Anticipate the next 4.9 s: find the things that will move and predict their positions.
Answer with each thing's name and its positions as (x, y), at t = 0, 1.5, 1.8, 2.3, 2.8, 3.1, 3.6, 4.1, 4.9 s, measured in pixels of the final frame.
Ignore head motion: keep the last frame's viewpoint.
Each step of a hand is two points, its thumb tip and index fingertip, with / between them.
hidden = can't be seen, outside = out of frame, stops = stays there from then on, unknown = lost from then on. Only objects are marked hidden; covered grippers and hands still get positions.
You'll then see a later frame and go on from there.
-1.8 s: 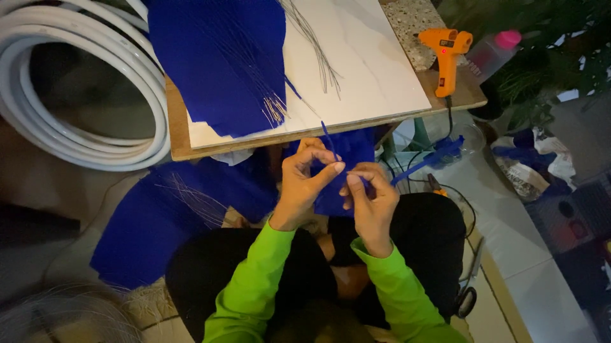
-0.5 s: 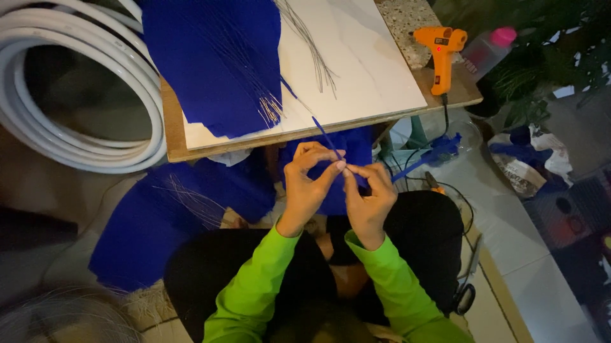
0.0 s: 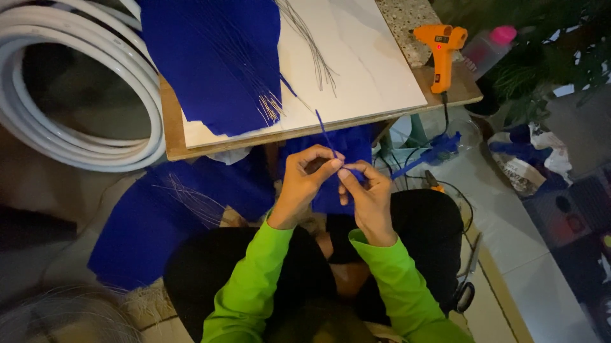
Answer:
orange hot glue gun: (441, 46) (441, 46) (441, 46) (441, 46) (440, 43) (453, 71) (381, 189) stops
thin wire wrapped in blue paper: (338, 160) (339, 162) (336, 159) (334, 161) (308, 147) (302, 144) (304, 150) (313, 151) (315, 152)
left hand: (340, 162)/(341, 161) (343, 166)/(341, 164) (338, 159)/(336, 161) (339, 163)/(335, 165) (308, 147)/(304, 148) (303, 140)/(297, 145) (308, 146)/(302, 148) (317, 151)/(312, 152) (319, 151)/(314, 154)
right hand: (341, 173)/(342, 172) (343, 172)/(344, 174) (346, 167)/(342, 170) (346, 170)/(344, 171) (428, 58)/(450, 48) (437, 79)/(437, 75) (369, 201)/(384, 198) (370, 198)/(388, 194) (370, 197)/(391, 198)

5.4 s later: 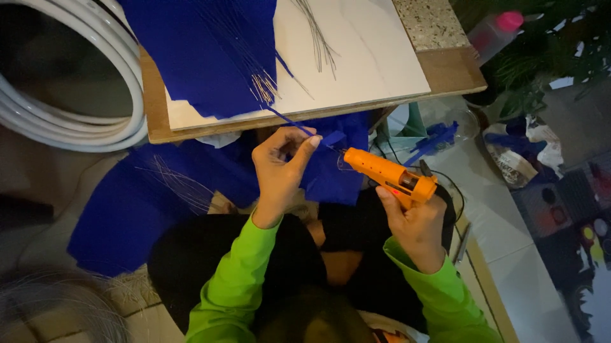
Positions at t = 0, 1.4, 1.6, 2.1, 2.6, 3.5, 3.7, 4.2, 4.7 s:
orange hot glue gun: (393, 180) (399, 180) (407, 177) (481, 29) (460, 21) stops
thin wire wrapped in blue paper: (314, 136) (314, 137) (315, 135) (315, 140) (319, 147) stops
left hand: (318, 137)/(313, 141) (319, 133)/(313, 142) (320, 134)/(315, 140) (320, 148)/(317, 145) (323, 152)/(317, 153) (330, 146)/(321, 154) (330, 147)/(320, 154) (334, 154)/(327, 148) (335, 150)/(322, 153)
right hand: (377, 189)/(398, 191) (384, 189)/(399, 195) (396, 183)/(400, 198) (466, 44)/(474, 35) (451, 55)/(469, 42) (350, 153)/(345, 159) (348, 154)/(344, 159) (347, 158)/(340, 166) (343, 161)/(338, 164)

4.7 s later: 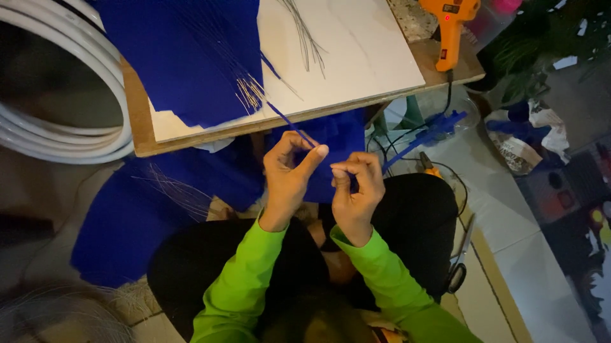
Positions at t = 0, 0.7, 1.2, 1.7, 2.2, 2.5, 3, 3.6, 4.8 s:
left hand: (328, 150)/(316, 154) (327, 158)/(321, 158) (324, 151)/(320, 154) (328, 156)/(322, 154) (327, 145)/(319, 148) (329, 159)/(331, 159) (326, 151)/(318, 158) (321, 145)/(325, 148) (320, 147)/(317, 150)

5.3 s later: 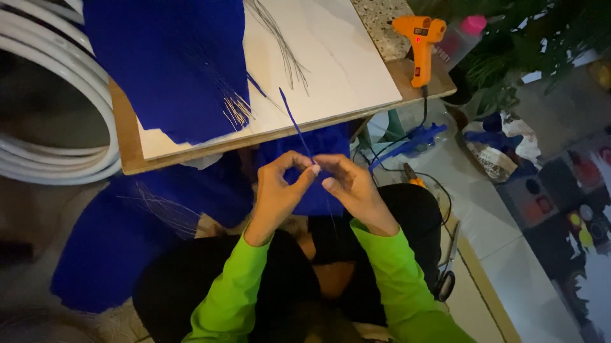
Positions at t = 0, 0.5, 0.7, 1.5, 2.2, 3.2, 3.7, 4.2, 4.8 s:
thin wire wrapped in blue paper: (311, 160) (312, 158) (314, 161) (315, 167) (311, 173) (307, 169) (314, 172) (306, 166) (294, 159)
left hand: (318, 169)/(314, 171) (316, 163)/(313, 170) (320, 166)/(315, 169) (323, 167)/(318, 176) (320, 175)/(320, 175) (311, 167)/(306, 177) (316, 177)/(312, 178) (309, 170)/(307, 177) (301, 163)/(297, 161)
right hand: (318, 181)/(315, 160) (327, 170)/(327, 171) (332, 170)/(330, 171) (335, 170)/(328, 172) (326, 181)/(329, 188) (320, 178)/(318, 178) (322, 182)/(323, 182) (323, 179)/(320, 181) (415, 68)/(442, 50)

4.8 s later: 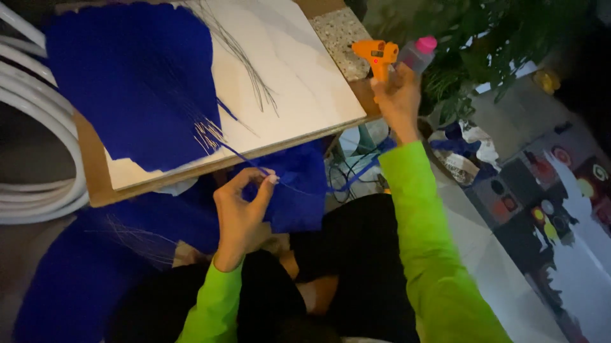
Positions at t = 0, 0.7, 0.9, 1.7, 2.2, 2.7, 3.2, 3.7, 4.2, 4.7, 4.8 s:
orange hot glue gun: (378, 58) (348, 199) (327, 212) (321, 211) (325, 213) (329, 213) (339, 208) (447, 93) (372, 51) (365, 56) (365, 56)
thin wire wrapped in blue paper: (267, 175) (253, 172) (255, 175) (260, 179) (260, 179) (260, 179) (257, 173) (259, 175) (266, 180) stops
left hand: (274, 179)/(271, 177) (259, 172)/(255, 173) (261, 173)/(257, 177) (263, 178)/(261, 184) (264, 178)/(260, 185) (265, 178)/(261, 185) (259, 172)/(256, 178) (262, 180)/(262, 178) (271, 186)/(269, 187) (273, 179)/(269, 186) (275, 179)/(270, 188)
right hand: (377, 83)/(399, 67) (347, 208)/(349, 202) (323, 220)/(328, 216) (318, 218)/(341, 229) (321, 221)/(341, 226) (324, 222)/(345, 230) (338, 214)/(344, 227) (441, 98)/(441, 89) (366, 63)/(371, 58) (347, 129)/(341, 120) (316, 160)/(298, 151)

